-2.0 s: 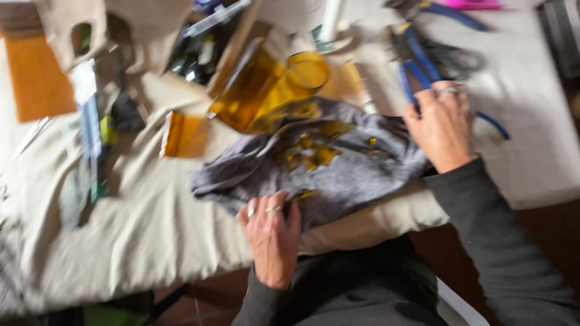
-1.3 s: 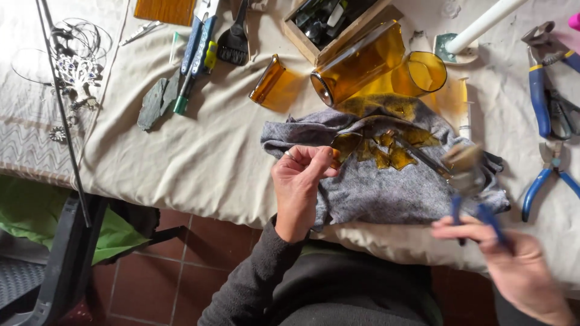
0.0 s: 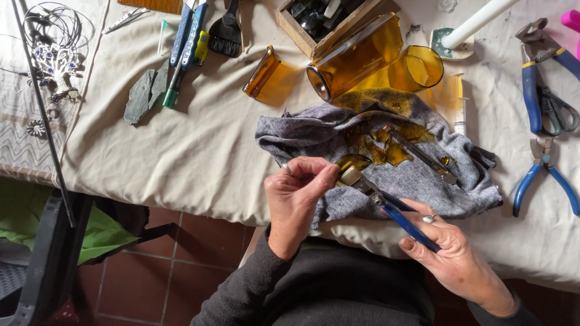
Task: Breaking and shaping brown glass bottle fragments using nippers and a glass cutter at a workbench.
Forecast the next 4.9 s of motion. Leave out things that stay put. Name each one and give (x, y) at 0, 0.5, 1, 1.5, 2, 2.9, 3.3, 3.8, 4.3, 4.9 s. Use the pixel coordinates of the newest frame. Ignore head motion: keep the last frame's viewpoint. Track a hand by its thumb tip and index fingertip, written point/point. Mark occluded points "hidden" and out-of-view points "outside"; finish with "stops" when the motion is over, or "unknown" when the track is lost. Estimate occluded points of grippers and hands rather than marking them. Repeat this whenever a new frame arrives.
blue-handled flat-jaw running pliers: (385, 205) (383, 206) (384, 209) (384, 208) (384, 209) (401, 207) (395, 203) (392, 201) (387, 204) (393, 205)
squarish amber glass fragment: (349, 167) (347, 168) (347, 169) (347, 168) (347, 168) (346, 160) (347, 164) (345, 165) (343, 169) (333, 157)
left hand: (331, 170)/(330, 169) (331, 167)/(328, 162) (335, 166)/(338, 161) (337, 166)/(339, 162) (337, 165)/(339, 161) (331, 155)/(334, 159) (338, 164)/(342, 165) (336, 166)/(343, 167) (334, 167)/(340, 166) (321, 151)/(329, 154)
right hand: (403, 247)/(398, 244) (398, 242)/(393, 228) (395, 241)/(392, 225) (396, 242)/(392, 228) (395, 245)/(393, 235) (420, 251)/(406, 232) (415, 246)/(404, 224) (403, 241)/(397, 222) (394, 247)/(406, 246) (417, 243)/(401, 242)

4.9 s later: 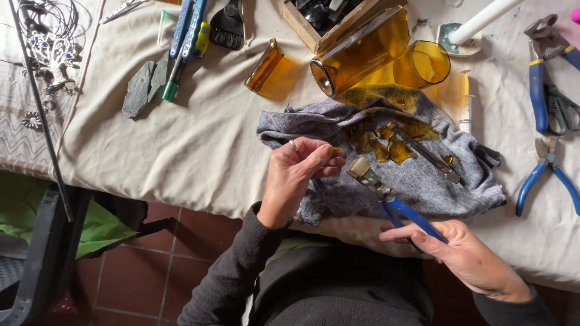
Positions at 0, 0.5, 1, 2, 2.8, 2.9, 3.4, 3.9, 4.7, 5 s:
blue-handled flat-jaw running pliers: (391, 201) (414, 182) (426, 178) (419, 182) (407, 185) (404, 184) (400, 184) (398, 185) (416, 170) (419, 168)
squarish amber glass fragment: (335, 151) (326, 146) (333, 145) (347, 142) (342, 142) (344, 144) (354, 153) (352, 150) (331, 140) (335, 137)
left hand: (323, 146)/(330, 148) (319, 142)/(324, 143) (344, 174)/(342, 166) (337, 138)/(342, 133) (333, 139)/(339, 125) (334, 141)/(340, 123) (348, 154)/(349, 133) (345, 156)/(346, 136) (328, 144)/(338, 125) (334, 140)/(339, 131)
right hand: (415, 238)/(399, 237) (429, 219)/(412, 219) (437, 216)/(420, 216) (432, 223)/(417, 214) (416, 226)/(413, 200) (415, 228)/(409, 200) (410, 226)/(403, 192) (408, 223)/(402, 205) (424, 210)/(426, 186) (427, 204)/(436, 186)

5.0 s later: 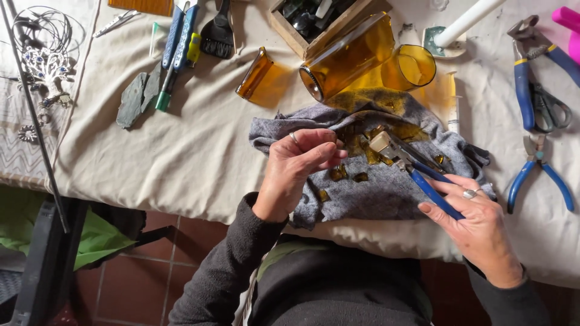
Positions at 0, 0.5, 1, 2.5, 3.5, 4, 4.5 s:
blue-handled flat-jaw running pliers: (413, 170) (422, 172) (443, 161) (453, 155) (448, 155) (462, 160) (452, 162)
squarish amber glass fragment: (330, 141) (336, 135) (231, 138) (238, 146) stops
small amber glass shard: (324, 195) (324, 195) (324, 195) hidden hidden (243, 137) (237, 135)
left hand: (328, 144)/(334, 136) (312, 128)/(331, 120) (226, 128)/(224, 124) (313, 180)/(309, 165) (306, 175)/(298, 170) (233, 137)/(231, 133) (344, 183)/(335, 168)
right hand: (422, 206)/(430, 188) (429, 206)/(436, 190) (447, 195)/(444, 197) (431, 177)/(433, 173) (426, 179)/(432, 172) (437, 185)/(437, 186) (430, 183)/(435, 174)

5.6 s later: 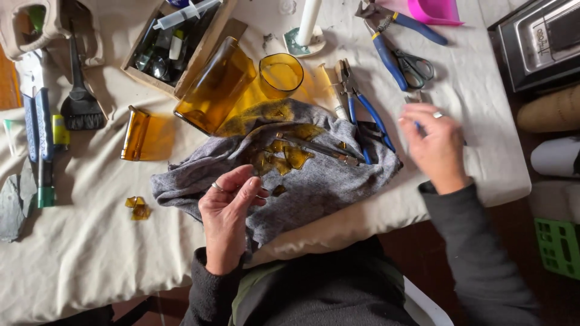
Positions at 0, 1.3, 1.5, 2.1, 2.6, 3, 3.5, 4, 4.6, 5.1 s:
nippers with navy and yellow handles: (391, 34) (391, 34) (396, 26) (389, 21) (408, 62) (333, 157) (317, 169) stops
black scissors: (411, 65) (411, 65) (411, 65) (411, 55) (411, 46) (392, 62) stops
small amber glass shard: (258, 178) (255, 182) (257, 183) (240, 186) (224, 186) (227, 185) (235, 183) (241, 181) (241, 180) (244, 177)
left hand: (252, 180)/(254, 171) (246, 188)/(247, 179) (248, 188)/(246, 179) (245, 185)/(245, 173) (238, 181)/(232, 174) (249, 183)/(238, 169) (250, 184)/(247, 175) (253, 183)/(250, 174) (255, 182)/(252, 171) (256, 179)/(253, 170)
right hand: (403, 120)/(404, 114) (415, 80)/(452, 39) (400, 78)/(434, 17) (406, 52)/(420, 29) (421, 89)/(433, 83) (348, 175)/(355, 166) (339, 183)/(339, 161) (338, 182)/(337, 158) (337, 180)/(340, 164) (335, 179)/(341, 164)

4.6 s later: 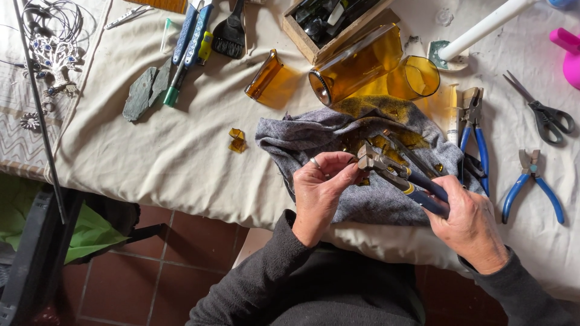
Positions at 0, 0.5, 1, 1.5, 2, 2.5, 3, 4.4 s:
nippers with navy and yellow handles: (405, 179) (405, 179) (426, 174) (431, 178) (436, 167) (472, 164) (470, 165) (418, 177)
small amber glass shard: (237, 134) (237, 134) (237, 134) (237, 134) (237, 134) (237, 134) hidden (373, 152)
small amber glass shard: (357, 160) (357, 159) (349, 154) (346, 155) hidden hidden hidden (227, 131)
left hand: (353, 168)/(352, 157) (353, 166)/(352, 157) (331, 150)/(338, 150) (340, 155)/(340, 153) (334, 166)/(340, 155) (219, 129)/(218, 129) (238, 119)/(235, 121) (367, 157)/(370, 148)
right hand: (421, 200)/(433, 186) (420, 199)/(434, 187) (435, 194)/(449, 185) (437, 198)/(452, 186) (442, 188)/(455, 185) (471, 186)/(480, 185) (468, 184)/(482, 185) (434, 196)/(442, 178)

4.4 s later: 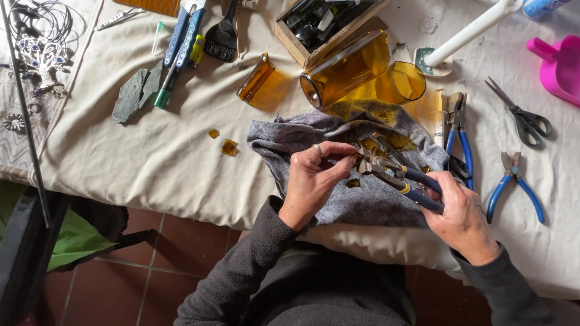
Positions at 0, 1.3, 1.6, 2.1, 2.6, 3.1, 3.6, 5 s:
nippers with navy and yellow handles: (402, 179) (399, 177) (410, 172) (414, 166) (430, 162) (433, 158) (429, 164) (419, 175)
small amber glass shard: (359, 154) (355, 151) (352, 148) (356, 145) (367, 146) (368, 138) (370, 145) (358, 145)
left hand: (353, 158)/(356, 150) (349, 155)/(351, 146) (342, 147)/(344, 145) (350, 149)/(354, 144) (362, 151)/(364, 145) (360, 146)/(364, 133) (358, 150)/(364, 143) (353, 151)/(353, 141)
right hand: (418, 197)/(425, 180) (412, 192)/(425, 186) (415, 190)/(427, 183) (419, 181)/(432, 173) (430, 177)/(441, 168) (430, 180)/(442, 169) (427, 182)/(441, 173) (427, 187)/(440, 180)

